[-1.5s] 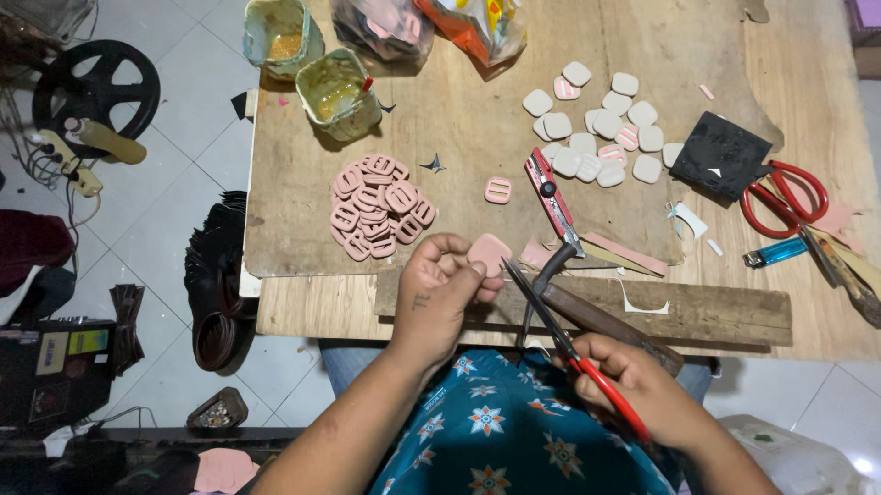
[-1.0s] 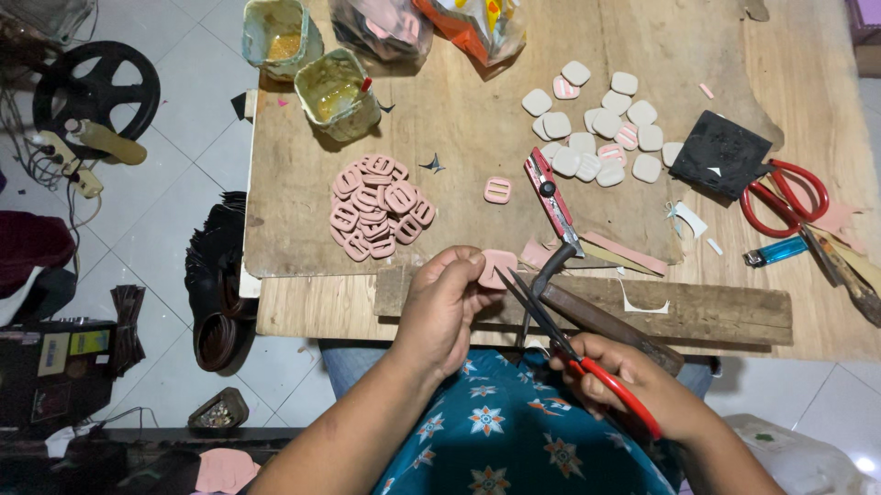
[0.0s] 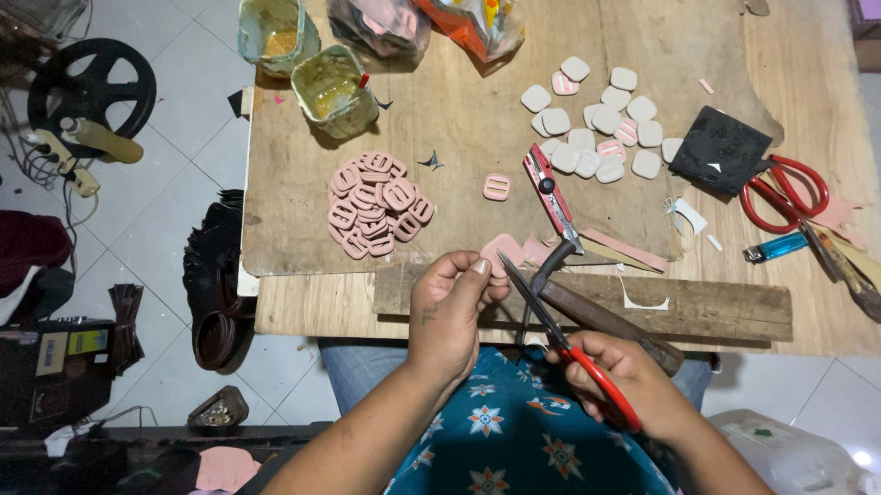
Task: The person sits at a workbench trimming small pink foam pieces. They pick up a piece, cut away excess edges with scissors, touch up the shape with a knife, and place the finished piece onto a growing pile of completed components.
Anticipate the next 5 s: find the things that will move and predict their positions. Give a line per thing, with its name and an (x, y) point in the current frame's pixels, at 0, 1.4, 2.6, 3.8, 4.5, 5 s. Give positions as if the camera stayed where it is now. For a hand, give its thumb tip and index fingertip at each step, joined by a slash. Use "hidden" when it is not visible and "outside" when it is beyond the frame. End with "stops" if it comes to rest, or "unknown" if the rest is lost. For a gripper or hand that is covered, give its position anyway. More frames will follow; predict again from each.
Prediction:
pink rounded-square foam piece: (501, 254) (496, 269) (494, 261) (485, 263) (490, 256) (493, 253)
right hand: (569, 368)/(552, 361) (580, 369)/(560, 368) (577, 387)/(569, 370) (557, 376)/(567, 330) (554, 376)/(571, 332) (557, 380)/(548, 354)

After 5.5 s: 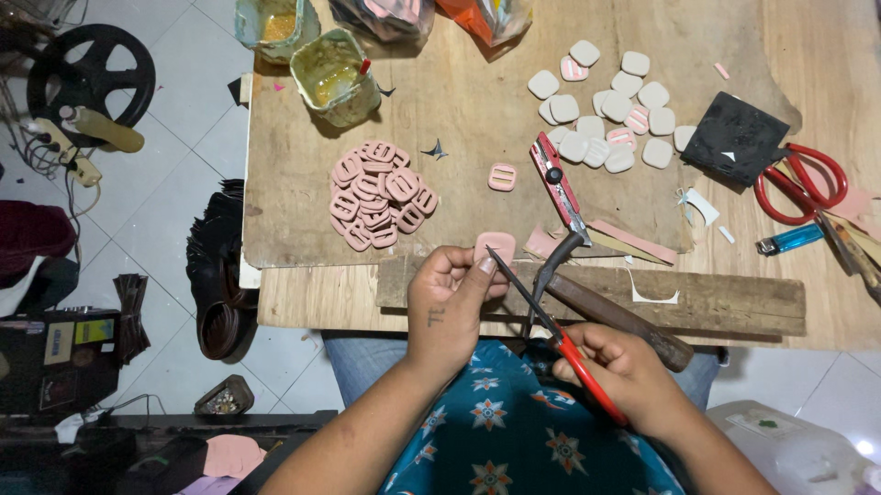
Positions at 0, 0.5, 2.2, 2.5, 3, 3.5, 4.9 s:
pink rounded-square foam piece: (494, 250) (462, 238) (458, 250) (466, 253) (496, 261) (511, 276) (524, 290)
red-handled scissors with black blades: (557, 337) (623, 291) (678, 256) stops
hammer with wooden handle: (597, 307) (597, 307) (597, 307) (570, 295) (606, 317) (576, 367) (609, 342)
left hand: (488, 259)/(491, 262) (456, 243)/(457, 243) (458, 259)/(461, 253) (460, 258)/(460, 241) (481, 267)/(482, 253) (501, 294)/(508, 286) (511, 295)/(519, 285)
right hand: (561, 369)/(552, 351) (620, 324)/(650, 305) outside/(537, 480) (564, 338)/(579, 295) (591, 350)/(602, 309) (548, 358)/(546, 317) (558, 331)/(574, 318)

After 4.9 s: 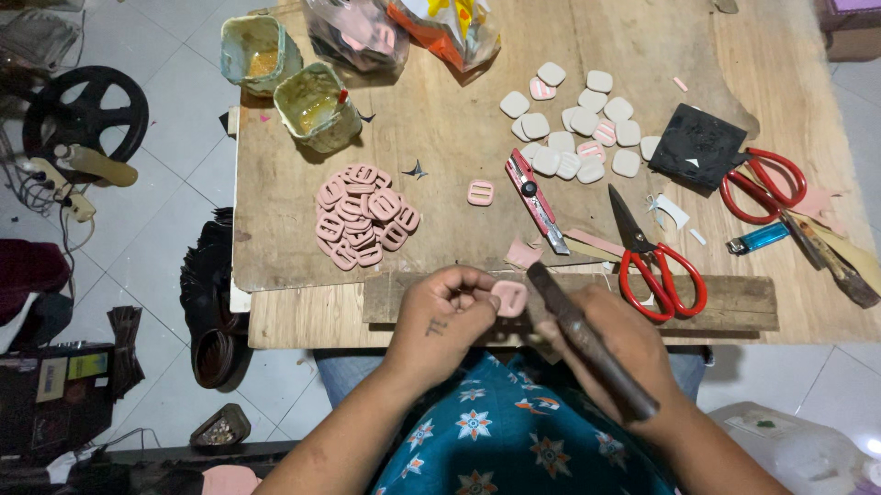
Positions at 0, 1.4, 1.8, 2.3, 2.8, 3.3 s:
pink rounded-square foam piece: (508, 298) (484, 291) (484, 289) (487, 287) (487, 290) (492, 298)
hammer with wooden handle: (589, 344) (580, 307) (546, 295) (531, 304) (551, 307) (550, 314)
left hand: (495, 304)/(503, 294) (487, 324)/(490, 311) (485, 312)/(484, 302) (479, 316)/(476, 292) (497, 319)/(492, 302) (493, 326)/(488, 311)
right hand: (542, 337)/(557, 323) (570, 333)/(583, 312) (532, 314)/(530, 288) (521, 327)/(513, 295) (542, 320)/(540, 291) (545, 332)/(542, 302)

